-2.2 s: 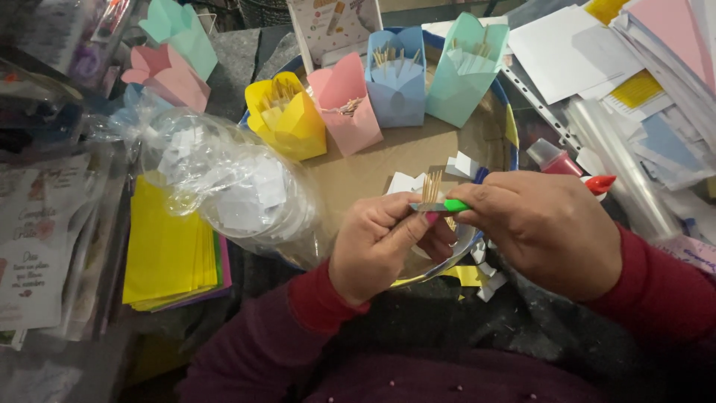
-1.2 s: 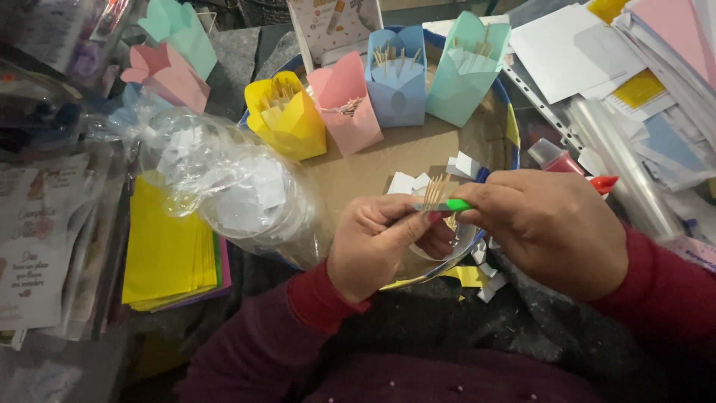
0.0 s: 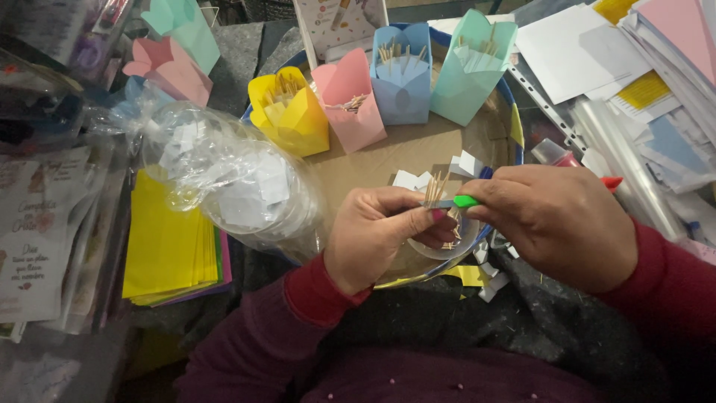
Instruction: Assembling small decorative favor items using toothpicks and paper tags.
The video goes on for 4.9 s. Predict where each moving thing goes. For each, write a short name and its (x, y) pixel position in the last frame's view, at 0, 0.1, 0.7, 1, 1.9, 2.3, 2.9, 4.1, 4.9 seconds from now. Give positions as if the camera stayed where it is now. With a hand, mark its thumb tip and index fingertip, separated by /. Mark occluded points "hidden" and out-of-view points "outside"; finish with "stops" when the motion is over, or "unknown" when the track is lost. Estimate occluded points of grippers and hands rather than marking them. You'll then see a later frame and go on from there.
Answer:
green craft knife: (463, 201) (457, 202) (465, 198) (459, 203) (469, 205) (512, 188) (502, 187) (488, 205) (480, 195)
bunch of toothpicks: (434, 191) (436, 191) (432, 190) (437, 191) (432, 194) (441, 194) (448, 195) (446, 193) (437, 188)
left hand: (434, 215)/(446, 214) (433, 218)/(446, 219) (431, 213)/(443, 214) (433, 217)/(447, 218) (430, 218)/(450, 224) (437, 216)/(452, 219) (440, 221)/(455, 219) (444, 217)/(445, 229) (425, 214)/(435, 210)
right hand: (477, 210)/(461, 196) (470, 212)/(448, 187) (478, 211)/(466, 195) (470, 213)/(452, 197) (477, 216)/(463, 204) (480, 214)/(475, 178) (469, 220)/(457, 210) (462, 223)/(462, 213) (453, 207)/(448, 213)

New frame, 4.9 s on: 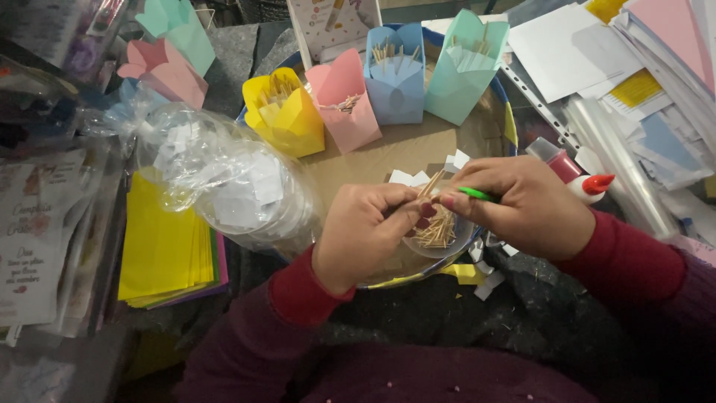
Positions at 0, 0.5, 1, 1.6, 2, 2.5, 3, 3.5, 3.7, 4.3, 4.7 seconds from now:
green craft knife: (473, 194) (497, 181) (496, 180) (477, 197) (477, 216) (504, 206) (513, 186) (506, 178) (504, 175) (504, 190) (489, 197)
bunch of toothpicks: (431, 188) (439, 195) (438, 194) (439, 191) (437, 190) (447, 204) (440, 199) (435, 190) (427, 185) (433, 189) (422, 180)
left hand: (419, 214)/(429, 209) (428, 220)/(439, 207) (421, 219)/(439, 216) (434, 216)/(440, 227) (435, 216)/(442, 220) (439, 226)/(443, 233) (431, 222)/(440, 221) (426, 215)/(439, 216) (422, 207)/(436, 213) (426, 209)/(437, 215) (423, 202)/(429, 198)
right hand: (446, 207)/(442, 213) (448, 207)/(450, 202) (456, 212)/(456, 205) (455, 209)/(458, 188) (445, 213)/(461, 205) (459, 232)/(463, 218) (473, 233)/(477, 232) (465, 216)/(469, 221) (465, 201)/(465, 217) (448, 222)/(443, 212) (449, 216)/(460, 222)

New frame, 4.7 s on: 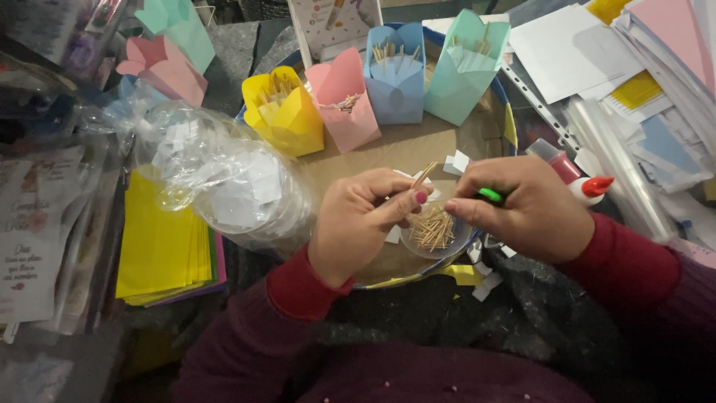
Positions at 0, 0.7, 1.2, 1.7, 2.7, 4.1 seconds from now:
green craft knife: (490, 196) (500, 189) (507, 176) (525, 168) (484, 166) (459, 197)
bunch of toothpicks: (423, 178) (452, 196) (452, 197) (445, 193) (431, 184) (432, 183)
left hand: (424, 200)/(430, 197) (438, 225)/(446, 228) (439, 226)/(450, 226) (434, 214)/(446, 218) (423, 210)/(437, 206) (425, 210)/(439, 203)
right hand: (450, 215)/(460, 221) (445, 216)/(444, 210) (454, 207)/(458, 210) (468, 194)/(464, 171) (481, 183)/(479, 193) (459, 205)/(473, 220)

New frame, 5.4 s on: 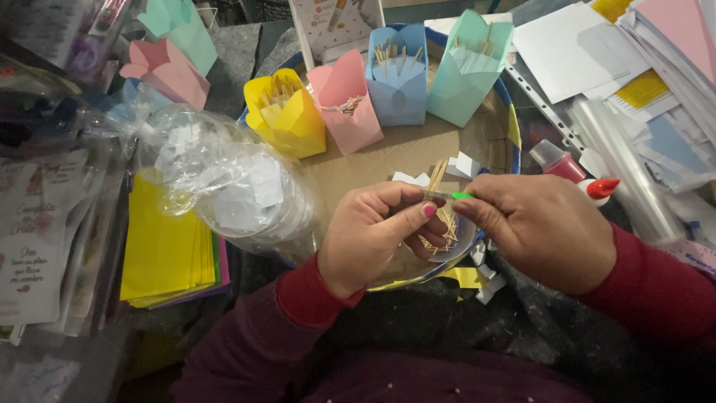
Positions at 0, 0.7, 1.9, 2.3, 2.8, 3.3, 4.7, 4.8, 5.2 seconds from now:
green craft knife: (461, 196) (454, 200) (454, 204) (452, 208) (452, 209) (459, 205) (457, 210) (455, 210) (462, 208)
bunch of toothpicks: (435, 182) (433, 185) (433, 191) (437, 196) (437, 197) (427, 191) stops
left hand: (428, 212)/(442, 205) (426, 218)/(441, 225) (426, 226)/(438, 230) (432, 227)/(444, 230) (431, 227)/(441, 232) (423, 220)/(435, 231) (425, 231)/(431, 243) (426, 231)/(434, 241) (421, 226)/(435, 227)
right hand: (461, 205)/(475, 220) (455, 209)/(468, 218) (452, 213)/(475, 222) (447, 219)/(479, 230) (448, 222)/(482, 235) (455, 218)/(486, 225) (454, 223)/(480, 230) (451, 222)/(481, 231) (458, 220)/(478, 225)

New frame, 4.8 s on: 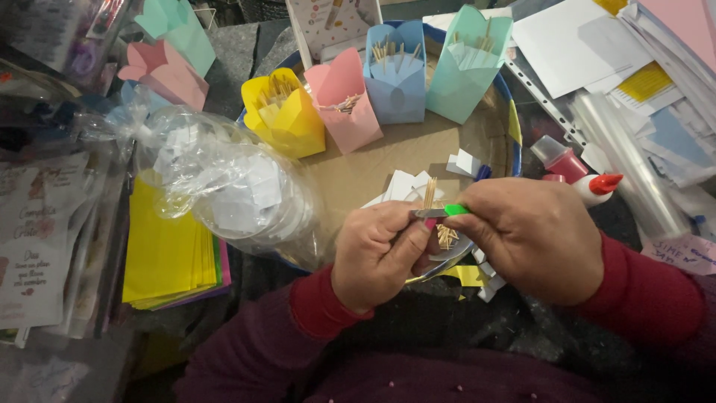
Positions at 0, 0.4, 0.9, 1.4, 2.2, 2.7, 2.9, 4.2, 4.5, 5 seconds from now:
green craft knife: (454, 209) (461, 207) (456, 216) (504, 189) (475, 251) (480, 254) (480, 253) (531, 220) (493, 191) (499, 187)
bunch of toothpicks: (428, 197) (426, 193) (443, 206) (426, 192) (441, 214) (440, 214) (440, 214) (450, 228) hidden hidden
left hand: (425, 231)/(433, 241) (420, 226)/(434, 227) (428, 237)/(441, 243) (423, 219)/(439, 223) (441, 236)/(438, 243) (443, 230)/(435, 239) (444, 231)/(436, 238) (442, 239)/(440, 250) (431, 223)/(436, 218) (424, 211)/(422, 207)
right hand: (450, 221)/(481, 230) (457, 220)/(478, 224) (456, 232)/(467, 229) (475, 230)/(494, 213) (461, 236)/(453, 208) (461, 234)/(453, 209) (457, 235)/(454, 212) (473, 244)/(469, 242) (463, 200)/(453, 200) (466, 191)/(455, 181)

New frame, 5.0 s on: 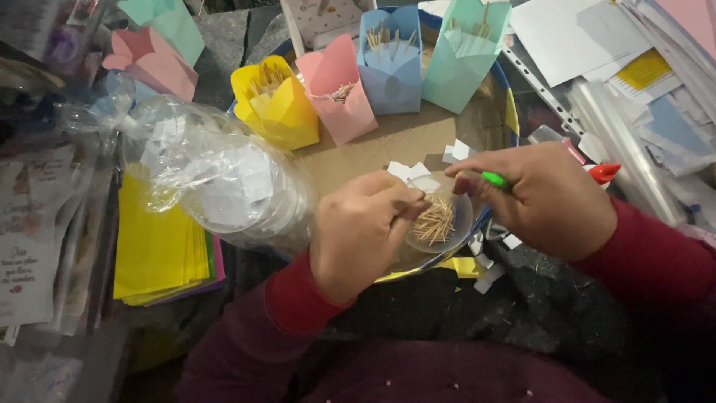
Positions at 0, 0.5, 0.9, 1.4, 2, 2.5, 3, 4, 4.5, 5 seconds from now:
green craft knife: (494, 179) (535, 155) (564, 139) (585, 164) (541, 209) (606, 156) (515, 141) (525, 147) (510, 168) (522, 159)
toothpick dispenser with pink cap: (548, 183) (548, 183) (548, 183) (548, 183) (555, 181) (531, 167) (459, 164) (455, 152) (453, 161) (466, 153)
left hand: (418, 203)/(416, 199) (417, 192)/(412, 192) (420, 197)/(416, 191) (430, 205)/(426, 203) (538, 355)/(535, 343) (474, 251)/(478, 222) (457, 223)/(441, 182) (430, 209)/(411, 159) (431, 203)/(428, 169) (425, 205)/(439, 181)
right hand: (461, 183)/(450, 174) (483, 169)/(499, 168) (545, 133)/(553, 143) (576, 156)/(579, 149) (549, 208)/(572, 190) (549, 178)/(520, 131) (473, 159)/(465, 142) (474, 159)/(464, 119) (455, 181)/(456, 120) (471, 158)/(470, 106)

